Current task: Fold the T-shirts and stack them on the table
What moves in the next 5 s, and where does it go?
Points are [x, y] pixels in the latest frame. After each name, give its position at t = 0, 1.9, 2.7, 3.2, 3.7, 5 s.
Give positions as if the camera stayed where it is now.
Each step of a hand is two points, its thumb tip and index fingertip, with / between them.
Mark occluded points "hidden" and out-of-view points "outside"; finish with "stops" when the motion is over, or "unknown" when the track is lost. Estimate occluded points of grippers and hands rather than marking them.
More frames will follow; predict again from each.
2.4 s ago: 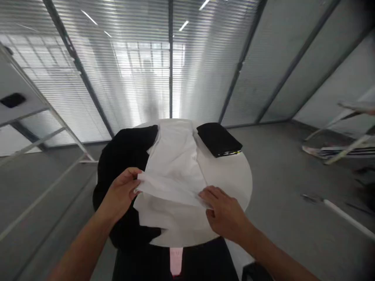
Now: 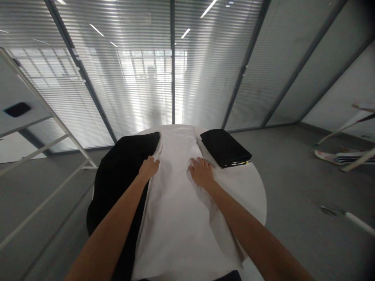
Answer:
white T-shirt: [178, 205] [182, 191] [181, 194] [182, 194] [180, 181] [179, 197]
left hand: [158, 160]/[155, 160] [164, 157]/[161, 160] [164, 154]/[160, 153] [165, 150]/[164, 148] [161, 136]/[157, 133] unknown
right hand: [192, 165]/[193, 159] [197, 161]/[194, 159] [194, 153]/[194, 150] [193, 147]/[194, 148] [204, 131]/[203, 128] [191, 150]/[190, 146]

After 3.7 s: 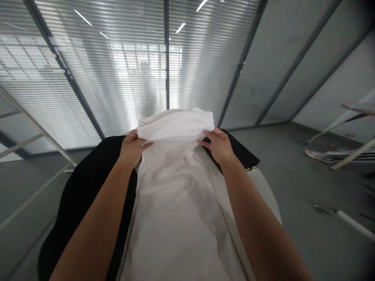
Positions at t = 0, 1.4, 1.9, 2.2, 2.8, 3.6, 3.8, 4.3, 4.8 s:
white T-shirt: [175, 199] [174, 213] [174, 212] [174, 210] stops
right hand: [204, 132]/[203, 129] [187, 154]/[186, 149] [191, 151]/[189, 145] [181, 148]/[179, 145] [190, 144]/[190, 133] [184, 144]/[184, 138] [188, 143]/[189, 133] [176, 149]/[175, 142] [181, 147]/[181, 144]

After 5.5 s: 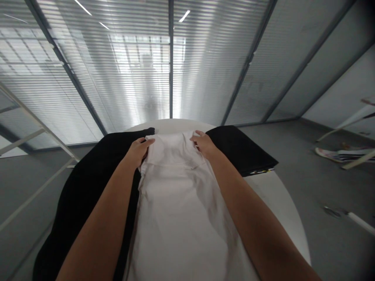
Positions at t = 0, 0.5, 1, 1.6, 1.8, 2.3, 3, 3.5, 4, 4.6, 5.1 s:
white T-shirt: [180, 211] [181, 208] [181, 207] [180, 211] [179, 213] [181, 218] stops
right hand: [190, 139]/[193, 131] [196, 135]/[196, 132] [201, 131]/[202, 126] [207, 136]/[200, 129] [208, 141]/[201, 138] [209, 155]/[202, 159] [196, 158]/[197, 151] [197, 159]/[197, 155] unknown

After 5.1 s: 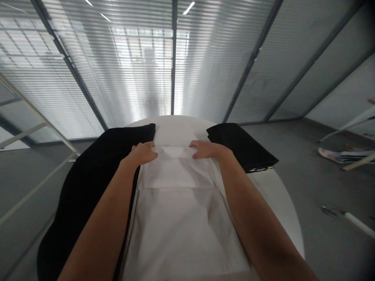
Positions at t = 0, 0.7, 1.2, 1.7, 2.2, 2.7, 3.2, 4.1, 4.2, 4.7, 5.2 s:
white T-shirt: [180, 211] [177, 166] [177, 178] [177, 178] [177, 178] [177, 170] [178, 174] [181, 188] [180, 187] [243, 145] [237, 147]
left hand: [154, 154]/[155, 148] [150, 129]/[147, 126] [134, 135]/[136, 138] [165, 148]/[162, 150] [163, 157]/[155, 159] [165, 141]/[164, 136] [169, 149]/[167, 153] [144, 149]/[146, 146] stops
right hand: [194, 157]/[189, 149] [201, 127]/[199, 124] [215, 142]/[206, 139] [183, 145]/[181, 146] [186, 161]/[188, 158] [180, 138]/[180, 136] [174, 158]/[178, 154] [174, 162]/[172, 164] [173, 162]/[172, 163] [242, 111]/[235, 112] [236, 135]/[242, 125]

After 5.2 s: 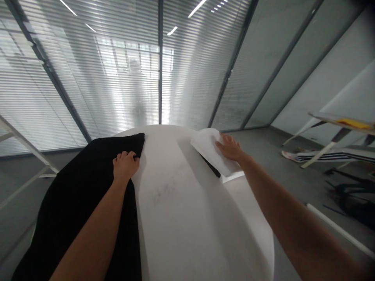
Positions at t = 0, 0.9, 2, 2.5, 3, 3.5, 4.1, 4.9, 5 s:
white T-shirt: [218, 152] [217, 155] [232, 152] stops
black T-shirt with pink lettering: [91, 203] [91, 203] [93, 219] [93, 229] [93, 226] [92, 231] [87, 233] [96, 228] [96, 231]
left hand: [136, 158]/[135, 155] [134, 159]/[134, 155] [125, 169]/[126, 161] [95, 190]/[94, 181] [94, 190]/[91, 185] [94, 190]/[91, 187] [124, 183]/[129, 179] [96, 189]/[97, 184] [112, 179]/[112, 176]
right hand: [216, 143]/[220, 134] [211, 160]/[210, 150] [198, 168]/[192, 164] [180, 185]/[178, 173] stops

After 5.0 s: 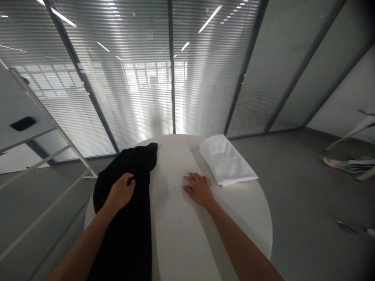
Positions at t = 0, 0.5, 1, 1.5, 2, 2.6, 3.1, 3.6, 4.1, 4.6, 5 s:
black T-shirt with pink lettering: [124, 209] [124, 210] [124, 213] [145, 213] [159, 217] [161, 210] [167, 201] [168, 201] [171, 199] [172, 199] [168, 195]
left hand: [134, 178]/[134, 176] [139, 207]/[133, 205] [161, 172]/[165, 163] [122, 212]/[122, 203] [137, 211]/[141, 212] [137, 177]/[134, 173] [108, 159]/[108, 161] [130, 167]/[129, 160] [147, 171]/[147, 164] stops
right hand: [186, 187]/[185, 178] [189, 187]/[182, 183] [163, 178]/[155, 186] [196, 187]/[194, 184] [226, 227]/[224, 223] [157, 179]/[163, 168] unknown

